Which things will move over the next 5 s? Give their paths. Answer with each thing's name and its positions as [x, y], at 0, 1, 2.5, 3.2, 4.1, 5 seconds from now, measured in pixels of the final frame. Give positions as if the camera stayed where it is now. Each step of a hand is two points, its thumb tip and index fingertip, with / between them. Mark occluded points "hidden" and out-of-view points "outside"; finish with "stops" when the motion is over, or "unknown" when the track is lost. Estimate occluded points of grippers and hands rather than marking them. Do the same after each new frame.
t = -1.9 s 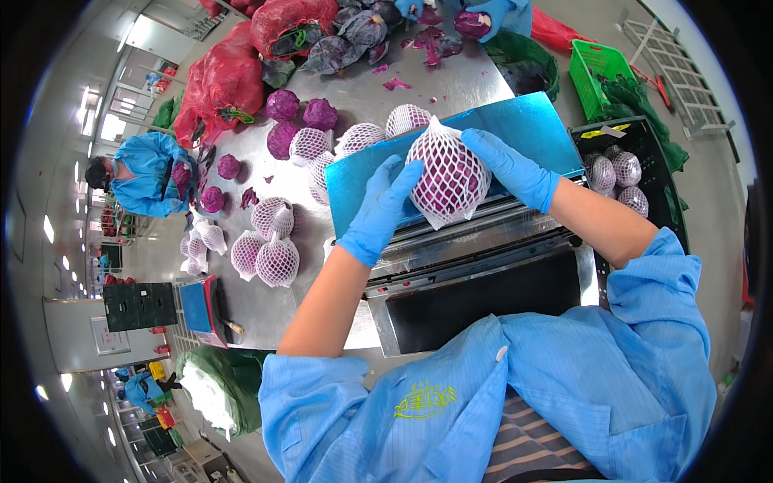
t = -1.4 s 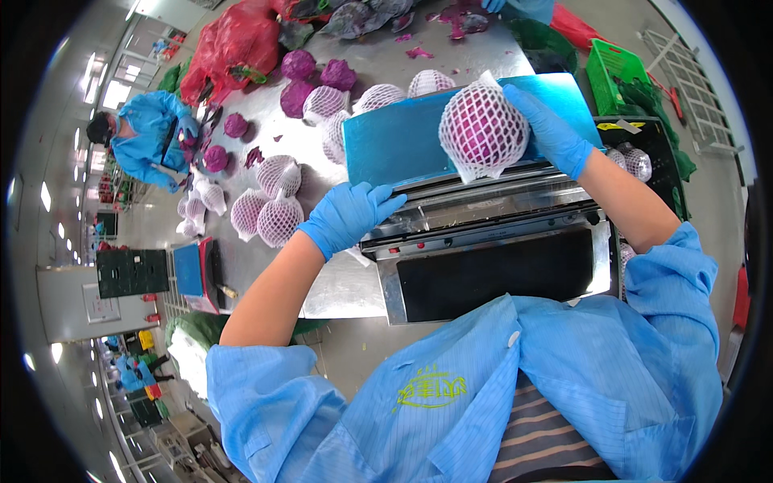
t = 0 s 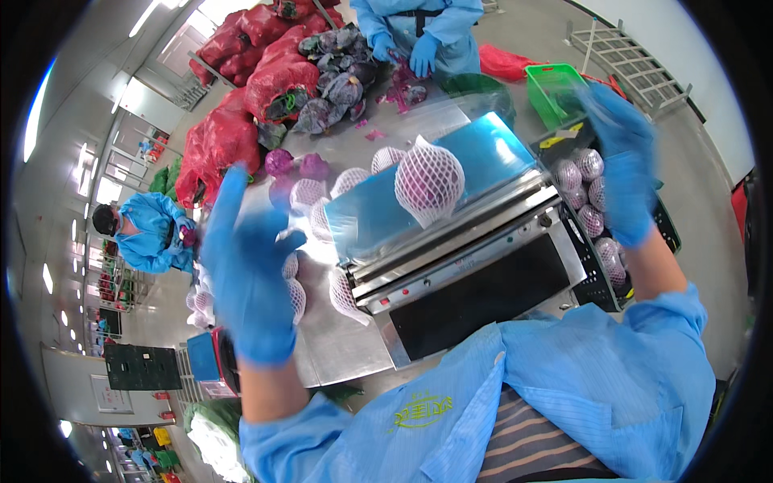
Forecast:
red cabbage in white foam net: [429, 181] [491, 315] [502, 298] [455, 378] [572, 278] [579, 210]
clear plastic cling film: [417, 139] [475, 264] [494, 252] [450, 246] stops
left hand: [243, 218]/[245, 178] [449, 299]/[485, 298] [492, 340]/[431, 295] [412, 403]/[426, 385] [618, 263]/[596, 225] [433, 276]/[425, 256]
right hand: [602, 152]/[595, 100] [502, 332]/[494, 276] [540, 269]/[513, 273] [384, 401]/[384, 395] [626, 290]/[625, 230] [587, 214]/[593, 211]

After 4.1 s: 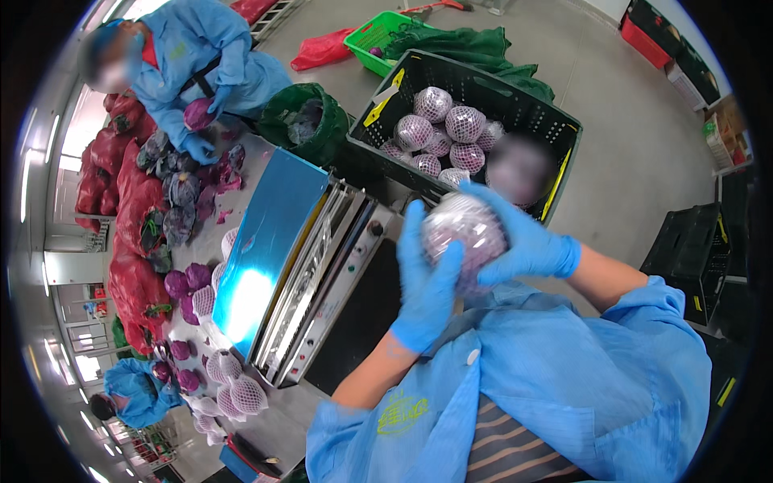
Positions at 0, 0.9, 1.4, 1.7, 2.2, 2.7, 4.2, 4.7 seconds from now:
red cabbage in white foam net: [463, 239] [443, 153] stops
red cabbage in white foam net: [230, 400] [230, 400] [240, 398] [239, 404] [197, 349] [245, 277] [227, 288] [226, 296]
clear plastic cling film: [308, 284] [308, 284] [308, 284] [308, 284] [308, 284] [308, 284] [198, 261] [247, 286]
left hand: [458, 245]/[419, 208] [295, 344]/[284, 328] [229, 397]/[219, 416] [229, 405]/[228, 398] [187, 360]/[186, 339] [225, 299]/[225, 293] [146, 287]/[149, 272] [253, 317]/[190, 287]
right hand: [483, 272]/[464, 187] [463, 150]/[472, 141] [501, 65]/[505, 59] [461, 72]/[468, 65] [193, 315]/[189, 288] [226, 260]/[238, 253] [239, 268]/[186, 215] [260, 305]/[196, 255]

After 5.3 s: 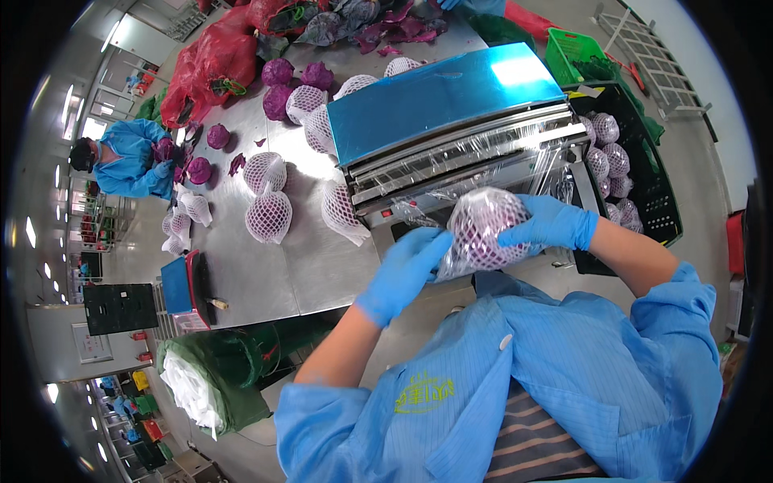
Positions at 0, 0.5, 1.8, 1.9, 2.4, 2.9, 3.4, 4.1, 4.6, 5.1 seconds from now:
red cabbage in white foam net: [488, 228] [492, 224] [450, 313] [456, 311] [554, 277] [622, 206] [618, 201] hidden hidden hidden
red cabbage in white foam net: [268, 216] [268, 216] [268, 216] [268, 216] [268, 216] [268, 216] [268, 216] [259, 231] [399, 108] [420, 102]
clear plastic cling film: [483, 184] [480, 190] [466, 159] stops
left hand: [437, 229]/[458, 248] [399, 233]/[420, 213] [411, 277]/[435, 274] [416, 277]/[440, 273] [566, 244]/[556, 235] [621, 192]/[617, 181] [286, 230]/[253, 245] [237, 240]/[249, 222] [393, 80]/[394, 81] [421, 101]/[396, 85]
right hand: [502, 241]/[494, 210] [502, 233]/[501, 213] [433, 291]/[419, 294] [442, 276]/[429, 300] [567, 290]/[569, 243] [638, 198]/[626, 199] [632, 183]/[637, 190] [558, 72]/[555, 74] [398, 57]/[387, 82] [429, 68]/[416, 84]

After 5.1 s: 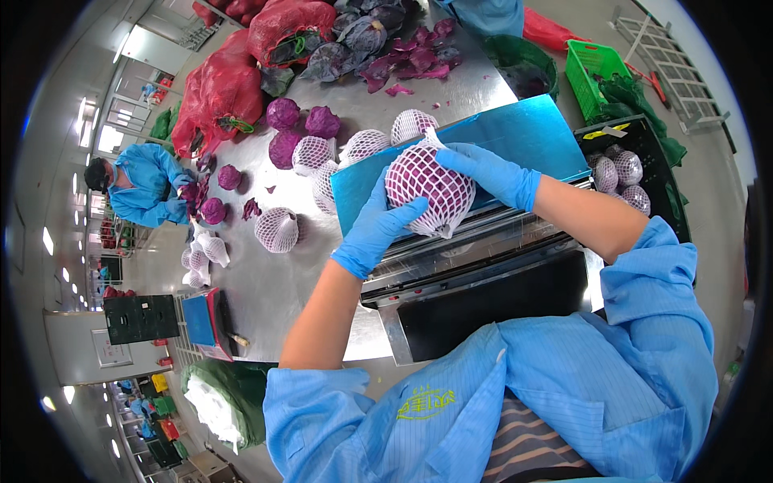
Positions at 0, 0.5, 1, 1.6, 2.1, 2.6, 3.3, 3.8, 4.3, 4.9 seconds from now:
red cabbage in white foam net: [430, 188] [443, 180] [440, 176] [473, 156] [415, 178] [479, 150] [427, 178] [449, 181] stops
clear plastic cling film: [465, 248] [465, 248] [465, 248] [465, 248] [465, 248] [465, 248] [465, 248] [465, 248] [470, 249] [458, 85]
left hand: [429, 199]/[405, 163] [415, 170]/[409, 156] [447, 186]/[466, 120] [409, 154]/[407, 162] [378, 141]/[398, 153] [444, 152]/[424, 138] [399, 175]/[398, 172] [366, 249]/[377, 209] [383, 266]/[407, 251] [222, 177]/[208, 112]
right hand: [439, 155]/[427, 158] [458, 171]/[453, 150] [495, 141]/[444, 157] [480, 104]/[476, 116] [427, 132]/[413, 164] [503, 110]/[483, 125] [447, 138]/[446, 158] [474, 123]/[467, 124] [559, 210]/[538, 212] [634, 215]/[666, 108]

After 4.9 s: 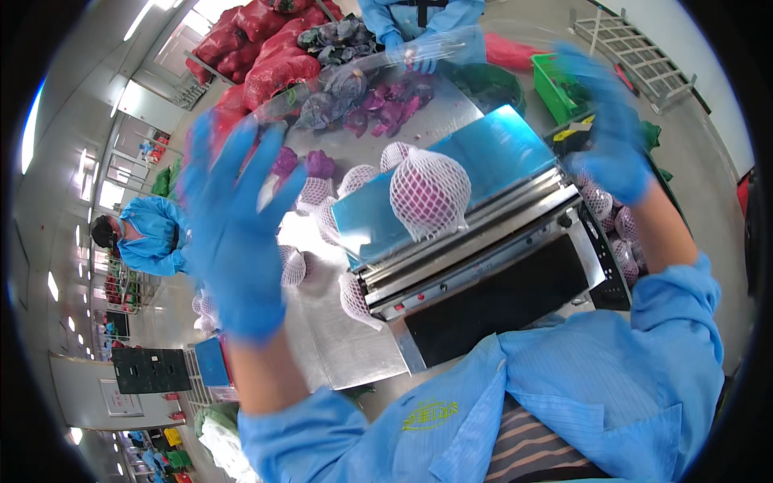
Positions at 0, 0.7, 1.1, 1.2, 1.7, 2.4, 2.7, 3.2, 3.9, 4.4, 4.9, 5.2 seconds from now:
red cabbage in white foam net: [430, 192] [403, 182] [497, 326] [497, 320] [498, 310] [490, 327] [471, 347] [568, 360] [630, 248] [602, 244] hidden hidden
red cabbage in white foam net: [290, 266] [290, 266] [290, 266] [290, 266] [290, 266] [290, 266] [290, 266] [290, 266] [290, 266] [290, 266] [286, 267] [270, 286]
clear plastic cling film: [405, 109] [426, 230] [488, 278] [487, 275] [484, 273] [525, 271] [484, 267] [469, 249] stops
left hand: [242, 191]/[227, 148] [398, 211]/[386, 180] [495, 372]/[489, 315] [456, 349]/[457, 329] [439, 343]/[446, 325] [505, 357]/[452, 301] [463, 335]/[451, 306] [578, 317]/[585, 328] [665, 241]/[660, 234] [388, 324]/[384, 321] [305, 282]/[262, 251] [263, 283]/[265, 275]
right hand: [572, 166]/[569, 70] [444, 209]/[427, 141] [511, 346]/[504, 302] [511, 336]/[506, 304] [509, 318]/[508, 303] [551, 274]/[531, 283] [487, 322]/[476, 303] [580, 343]/[568, 329] [649, 232]/[631, 232] [615, 239]/[613, 247] [655, 236]/[657, 235] [640, 191]/[642, 190]

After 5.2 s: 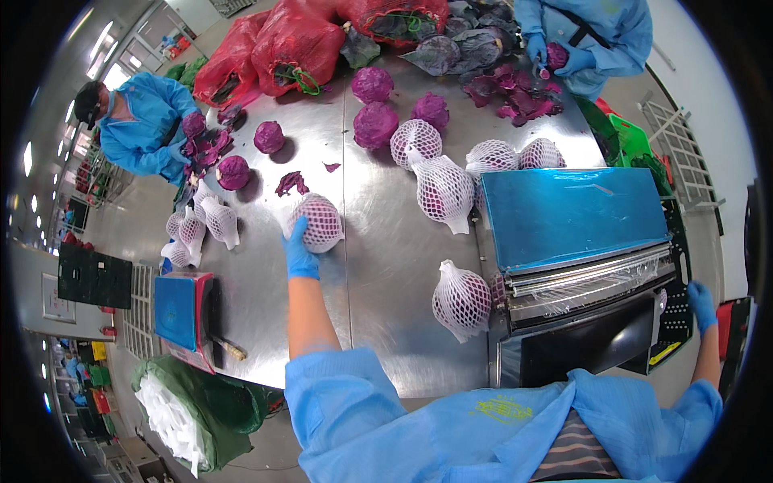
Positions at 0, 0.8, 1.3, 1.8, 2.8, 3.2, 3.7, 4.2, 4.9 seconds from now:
red cabbage in white foam net: [316, 223] [600, 216] [593, 212] [593, 212] [591, 222] [637, 289] [608, 357] [602, 354] [578, 371]
clear plastic cling film: [586, 287] [586, 287] [586, 287] [579, 284] [588, 217] [627, 282] [594, 320] [613, 317] [606, 323]
left hand: [310, 216]/[310, 206] [625, 225]/[586, 185] [582, 254]/[563, 206] [514, 284]/[537, 274] [596, 265]/[569, 175] [647, 295]/[627, 282] [564, 381]/[555, 404] [586, 390]/[593, 374] [588, 378]/[570, 330]
right hand: [694, 288]/[692, 287] [616, 175]/[589, 184] [631, 187]/[611, 193] [645, 263]/[635, 262] [608, 266]/[618, 180] [666, 305]/[660, 249] [626, 372]/[614, 343] [617, 374]/[608, 349] [632, 330]/[612, 329]

